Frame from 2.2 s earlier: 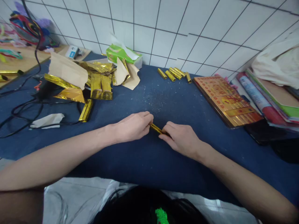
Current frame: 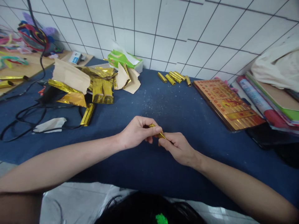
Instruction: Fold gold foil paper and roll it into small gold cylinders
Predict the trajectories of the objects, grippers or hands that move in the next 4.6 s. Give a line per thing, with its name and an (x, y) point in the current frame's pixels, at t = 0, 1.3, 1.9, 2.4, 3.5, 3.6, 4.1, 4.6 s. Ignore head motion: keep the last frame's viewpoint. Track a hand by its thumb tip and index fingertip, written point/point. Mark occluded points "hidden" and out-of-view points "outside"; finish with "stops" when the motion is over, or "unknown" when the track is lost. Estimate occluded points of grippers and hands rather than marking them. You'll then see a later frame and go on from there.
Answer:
folded gold foil strip: (158, 132) (160, 131) (159, 133) (160, 128) (164, 136) (159, 135) (158, 134) (160, 124)
left hand: (164, 129)/(160, 134) (157, 129)/(156, 134) (155, 133)/(151, 135) (154, 128)/(150, 129) (162, 137)/(156, 144) (161, 140)/(157, 142) (160, 136)/(154, 141) (157, 117)/(150, 126)
right hand: (159, 139)/(164, 149) (160, 134)/(164, 141) (160, 135)/(164, 140) (161, 133)/(171, 139) (162, 137)/(171, 145) (162, 135)/(172, 145) (164, 135)/(172, 146) (168, 126)/(171, 139)

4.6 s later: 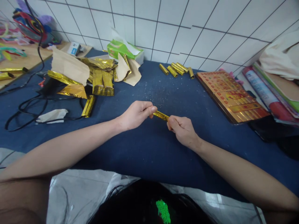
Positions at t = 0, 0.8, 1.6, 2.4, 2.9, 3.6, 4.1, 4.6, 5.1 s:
folded gold foil strip: (161, 115) (166, 109) (156, 98) (158, 97) (159, 98) (156, 97) (166, 98) (163, 97) (165, 104)
left hand: (157, 108)/(150, 118) (168, 94)/(156, 106) (154, 81)/(147, 97) (159, 88)/(150, 101) (163, 92)/(154, 105) (166, 95)/(154, 106) (161, 99)/(155, 107) (165, 103)/(161, 110) (168, 108)/(161, 114)
right hand: (169, 117)/(172, 131) (171, 102)/(166, 119) (158, 102)/(164, 115) (160, 99)/(165, 112) (160, 98)/(164, 111) (160, 99)/(165, 113) (175, 87)/(176, 103) (172, 90)/(172, 106) (169, 92)/(174, 108)

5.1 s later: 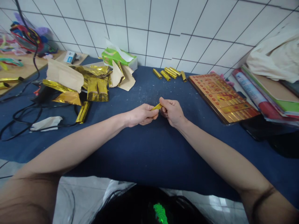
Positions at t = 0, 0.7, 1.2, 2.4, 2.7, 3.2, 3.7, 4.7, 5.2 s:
folded gold foil strip: (157, 108) (149, 115) (157, 106) (153, 104) (152, 103) (152, 106) (152, 106) (151, 99) (152, 104)
left hand: (160, 111)/(154, 118) (158, 106)/(156, 116) (155, 108)/(153, 115) (150, 101)/(146, 106) (149, 97)/(146, 104) (153, 106)/(152, 109) (152, 106)/(153, 109) (144, 91)/(146, 98) (147, 100)/(150, 100)
right hand: (160, 96)/(166, 111) (155, 102)/(158, 115) (160, 97)/(164, 111) (158, 102)/(159, 110) (158, 101)/(159, 110) (153, 108)/(158, 114) (154, 106)/(155, 114) (159, 101)/(158, 108) (157, 102)/(158, 110)

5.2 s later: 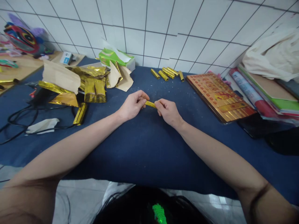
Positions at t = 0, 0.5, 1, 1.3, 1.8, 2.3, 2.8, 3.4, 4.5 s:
left hand: (145, 101)/(148, 100) (144, 98)/(148, 100) (150, 104)/(149, 109) (150, 106)/(149, 110) (149, 107)/(148, 113) (147, 103)/(145, 109) (146, 103)/(146, 105) (148, 104)/(146, 111) (150, 104)/(146, 112)
right hand: (154, 102)/(156, 111) (152, 105)/(155, 109) (153, 102)/(157, 111) (152, 105)/(156, 112) (153, 105)/(154, 113) (156, 102)/(157, 110) (153, 105)/(152, 108) (154, 104)/(154, 112) (151, 107)/(154, 115)

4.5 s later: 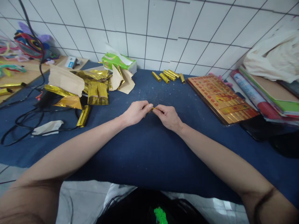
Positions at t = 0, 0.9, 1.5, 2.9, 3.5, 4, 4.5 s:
folded gold foil strip: (153, 108) (150, 104) (154, 114) (157, 106) (149, 105) (158, 104) (160, 109)
left hand: (152, 106)/(148, 114) (148, 99)/(142, 108) (156, 119)/(153, 123) (153, 107)/(152, 113) (148, 96)/(143, 104) (155, 110)/(152, 115) (157, 113)/(154, 118)
right hand: (153, 109)/(156, 117) (154, 107)/(158, 116) (157, 101)/(161, 112) (163, 97)/(164, 109) (152, 110)/(156, 120) (157, 102)/(160, 114) (155, 104)/(162, 117)

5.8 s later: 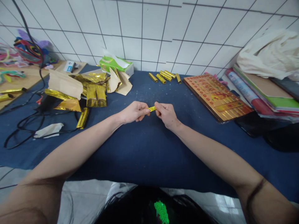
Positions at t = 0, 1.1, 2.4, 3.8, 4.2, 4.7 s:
left hand: (151, 111)/(148, 115) (149, 108)/(149, 110) (145, 98)/(146, 105) (144, 104)/(142, 109) (145, 106)/(143, 111) (148, 111)/(148, 114)
right hand: (155, 102)/(159, 115) (150, 110)/(154, 116) (152, 108)/(153, 113) (152, 107)/(156, 115) (149, 111)/(152, 113) (149, 111)/(151, 116)

